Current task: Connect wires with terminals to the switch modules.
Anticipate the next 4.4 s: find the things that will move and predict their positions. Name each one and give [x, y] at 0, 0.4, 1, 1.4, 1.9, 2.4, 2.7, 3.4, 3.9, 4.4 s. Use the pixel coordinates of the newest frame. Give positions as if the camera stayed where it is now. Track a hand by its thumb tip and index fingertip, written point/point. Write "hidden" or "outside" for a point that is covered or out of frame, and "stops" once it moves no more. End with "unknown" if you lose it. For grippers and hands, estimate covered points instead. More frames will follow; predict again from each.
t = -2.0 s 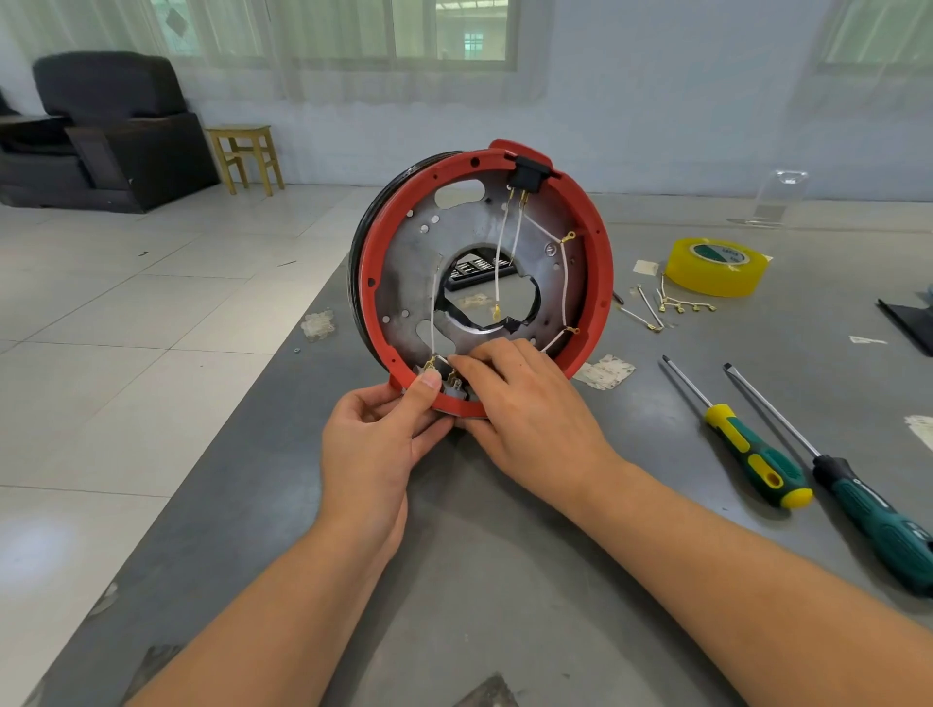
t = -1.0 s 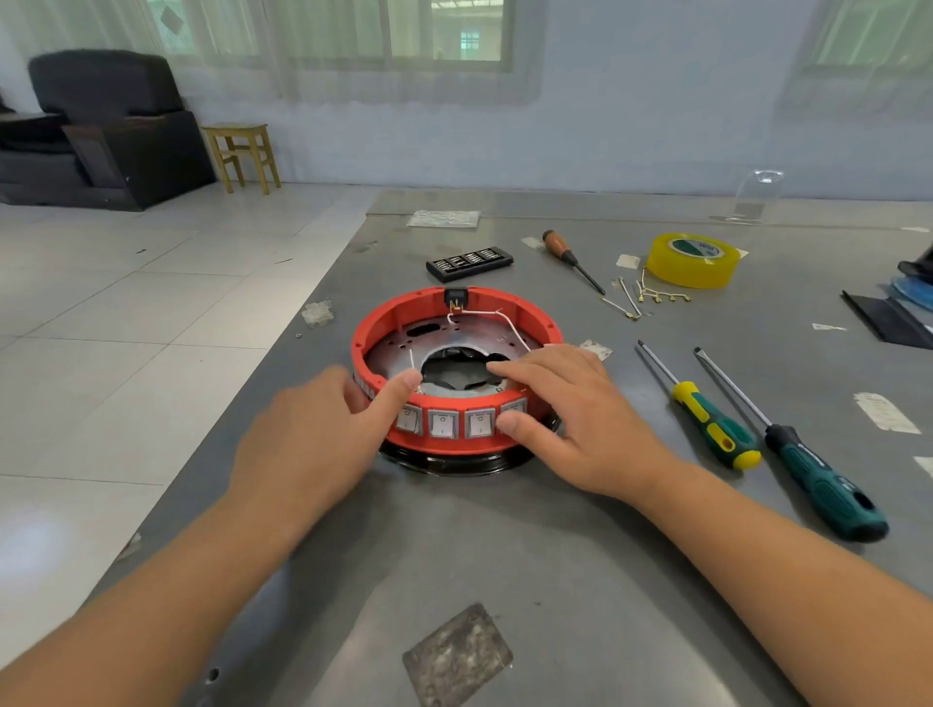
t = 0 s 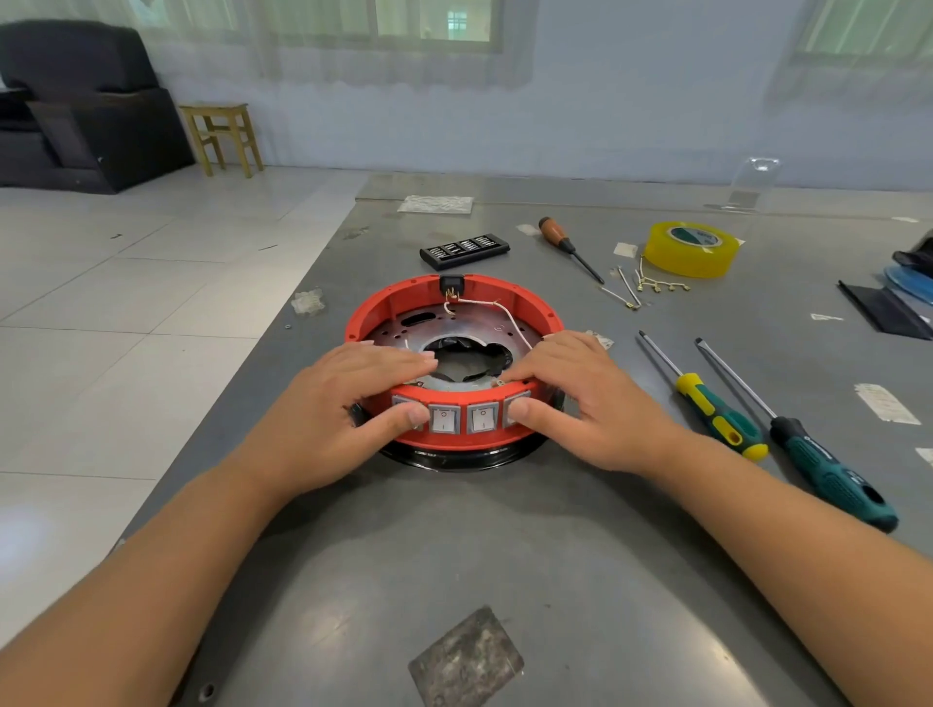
round red appliance housing with switches: [455, 369] [455, 369] [454, 370] [456, 336] [464, 320] [467, 313] [466, 312] [468, 315] [442, 286] [465, 260]
left hand: [422, 402]/[436, 364] [418, 400]/[430, 367] [426, 433]/[418, 358] [425, 445]/[393, 381] [443, 436]/[437, 364] [436, 444]/[407, 369] [450, 433]/[409, 369] [446, 444]/[402, 380] [427, 414]/[375, 368] [452, 388]/[352, 315]
right hand: [504, 398]/[502, 386] [518, 386]/[494, 360] [500, 435]/[498, 357] [507, 439]/[509, 349] [470, 446]/[487, 377] [448, 447]/[477, 382] [435, 426]/[466, 383] [485, 444]/[495, 371] [528, 340]/[521, 332] [542, 331]/[533, 314]

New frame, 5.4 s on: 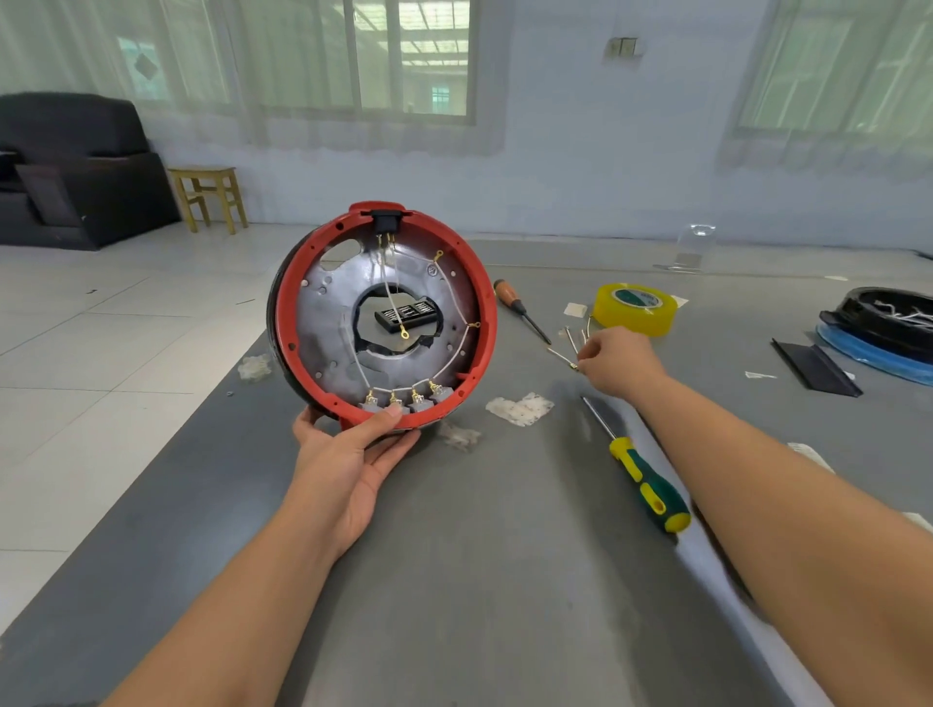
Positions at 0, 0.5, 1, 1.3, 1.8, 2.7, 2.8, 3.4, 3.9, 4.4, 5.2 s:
round red appliance housing with switches: [382, 316] [381, 314] [355, 311] [332, 321] [343, 333] [360, 336] [360, 337] [367, 339] [370, 339] [364, 339] [358, 336]
short white wire with brass terminal: [563, 359] [551, 358] [499, 344] [459, 355] [370, 379] [350, 392] [347, 393] [331, 405] [329, 408] [331, 411] [309, 393]
left hand: [401, 414]/[340, 388] [398, 408]/[344, 385] [379, 408]/[317, 389] [347, 417]/[290, 398] [313, 428]/[304, 408] [311, 451]/[311, 428] [312, 452]/[310, 428] [320, 460]/[310, 423] [318, 464]/[311, 427] [321, 470]/[322, 433] [315, 453]/[312, 429]
right hand: [588, 361]/[581, 364] [575, 357]/[576, 354] [509, 358]/[505, 359] [454, 375]/[451, 375] [366, 399]/[371, 394] [342, 413]/[357, 409] [341, 413]/[351, 403] [331, 420]/[343, 382] [328, 427]/[339, 392] [332, 427]/[345, 377] [354, 402]/[360, 351]

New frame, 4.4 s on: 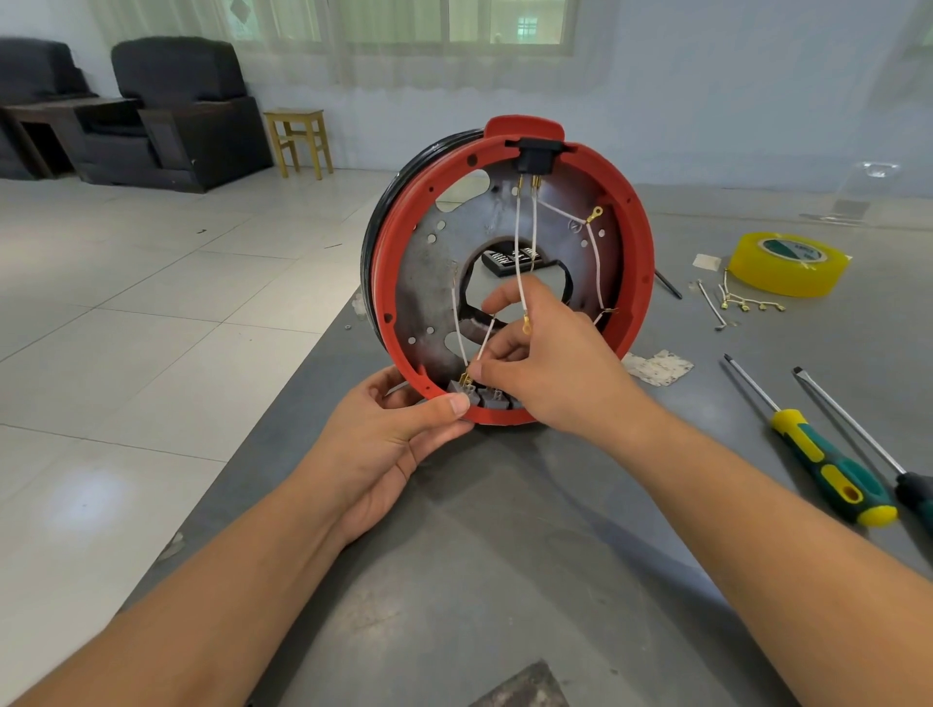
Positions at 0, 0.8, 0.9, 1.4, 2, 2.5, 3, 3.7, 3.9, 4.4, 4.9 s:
round red appliance housing with switches: [507, 273] [500, 269] [484, 267] [475, 260] [465, 259] [476, 254] [462, 255] [461, 257] [459, 259] [481, 267] [498, 265]
short white wire with brass terminal: [483, 347] [478, 325] stops
long white wire with brass terminals: [711, 303] [711, 303] [711, 303] [711, 303] [711, 303] [711, 301] [712, 300] [687, 266] [637, 253] [528, 284] [513, 288]
left hand: [462, 409]/[452, 372] [455, 391]/[440, 367] [445, 387]/[430, 367] [436, 362]/[434, 350] [479, 386]/[459, 367] [499, 369]/[449, 348] [486, 364]/[463, 351] [487, 366]/[449, 347] [488, 368]/[442, 349] [490, 389]/[446, 359] [499, 397]/[451, 358]
right hand: [469, 366]/[485, 313] [495, 341]/[505, 285] [540, 322]/[560, 283] [566, 323]/[562, 310] [555, 323]/[551, 308] [648, 295]/[642, 303] [718, 318]/[737, 327] [692, 302]/[689, 304] [639, 295]/[641, 292] [522, 340]/[522, 323] [511, 338]/[513, 317]

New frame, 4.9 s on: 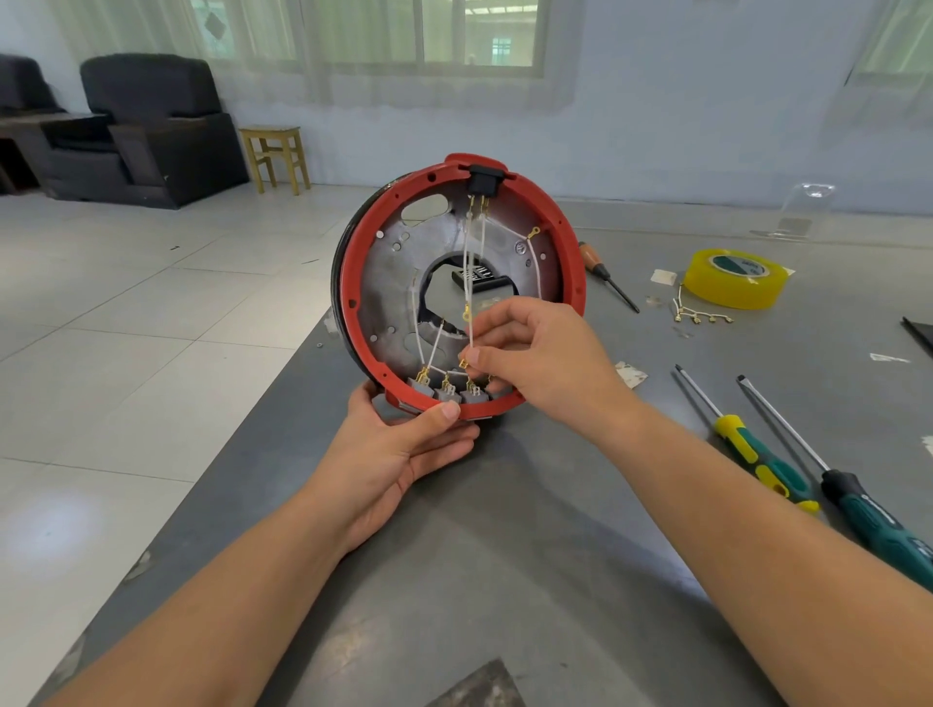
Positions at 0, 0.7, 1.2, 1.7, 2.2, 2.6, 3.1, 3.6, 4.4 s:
long white wire with brass terminals: [471, 309] [437, 319] [431, 318] [441, 313] [430, 320] [434, 319] [408, 297] stops
left hand: [460, 411]/[418, 375] [463, 412]/[420, 373] [463, 411]/[416, 369] [467, 416]/[418, 372] [468, 419]/[417, 369] [468, 414]/[419, 371] [447, 400]/[409, 370] [449, 382]/[434, 378] [486, 379]/[495, 384]
right hand: [470, 356]/[472, 336] [464, 363]/[451, 348] [458, 366]/[450, 342] [461, 371]/[456, 364] [462, 376]/[461, 342] [460, 378]/[460, 352] [540, 345]/[585, 310] [536, 349]/[539, 338] [532, 349]/[538, 331]

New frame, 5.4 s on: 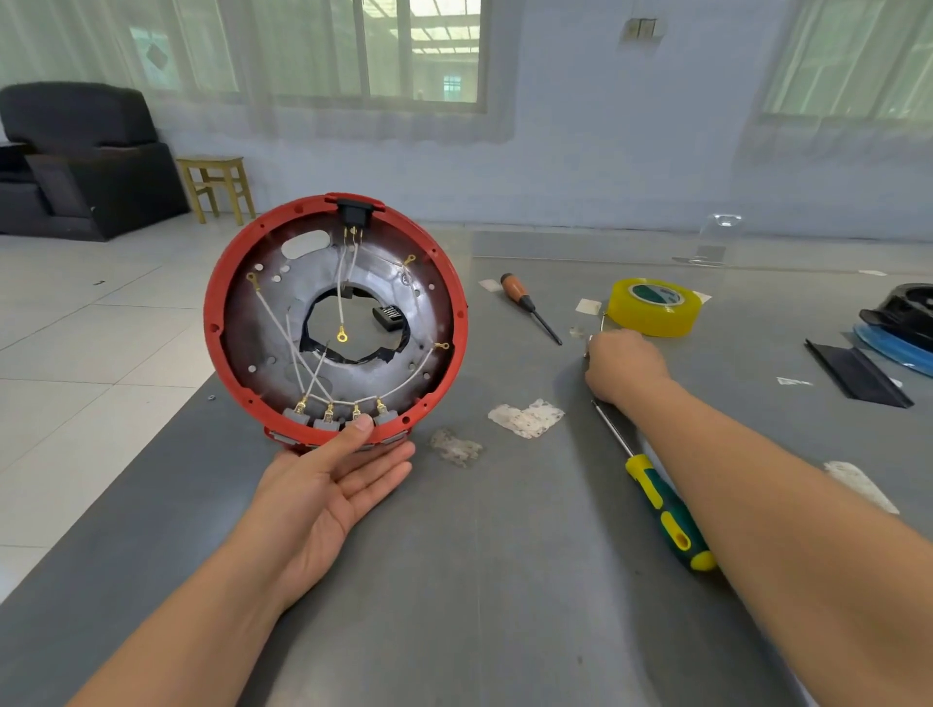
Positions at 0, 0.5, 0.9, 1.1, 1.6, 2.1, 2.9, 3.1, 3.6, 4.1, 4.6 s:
round red appliance housing with switches: [335, 321] [323, 327] [277, 328] [276, 326] [277, 323] [351, 332] [387, 334] [382, 331] stops
bent white wire with brass terminals: [590, 350] [553, 359] [423, 431] [403, 445] [384, 454] [378, 416] [360, 390] [361, 393] [358, 402] stops
left hand: [372, 425]/[393, 427] [358, 427]/[374, 428] [311, 427]/[323, 419] [306, 431]/[326, 426] [307, 432]/[327, 419] [343, 457]/[319, 421] [367, 459]/[327, 408] stops
right hand: [606, 361]/[600, 357] [551, 380]/[546, 362] [429, 449]/[420, 417] [409, 461]/[404, 421] [392, 473]/[406, 435] [383, 444]/[378, 417] [371, 402]/[364, 402] [373, 401]/[366, 402] [384, 409]/[369, 403] [378, 415]/[368, 409] [377, 414]/[367, 407]

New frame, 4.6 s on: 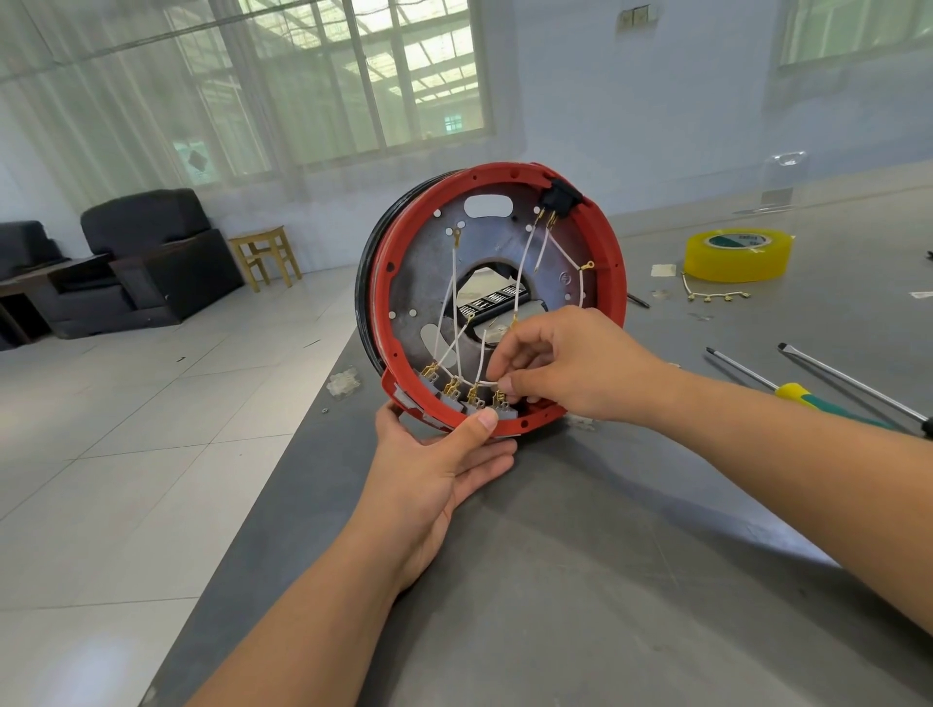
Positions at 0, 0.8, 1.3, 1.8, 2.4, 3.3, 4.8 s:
round red appliance housing with switches: [490, 300] [489, 301] [494, 304] [493, 301] [497, 302] [494, 302] [475, 349]
left hand: [497, 421]/[442, 390] [493, 417]/[442, 391] [502, 418]/[442, 392] [502, 422]/[435, 389] [503, 423]/[434, 386] [499, 423]/[438, 393] [482, 405]/[482, 452]
right hand: [499, 384]/[491, 376] [500, 386]/[487, 388] [486, 382]/[487, 388] [488, 378]/[496, 392] [493, 379]/[498, 393] [484, 387]/[489, 400] [530, 428]/[510, 393]

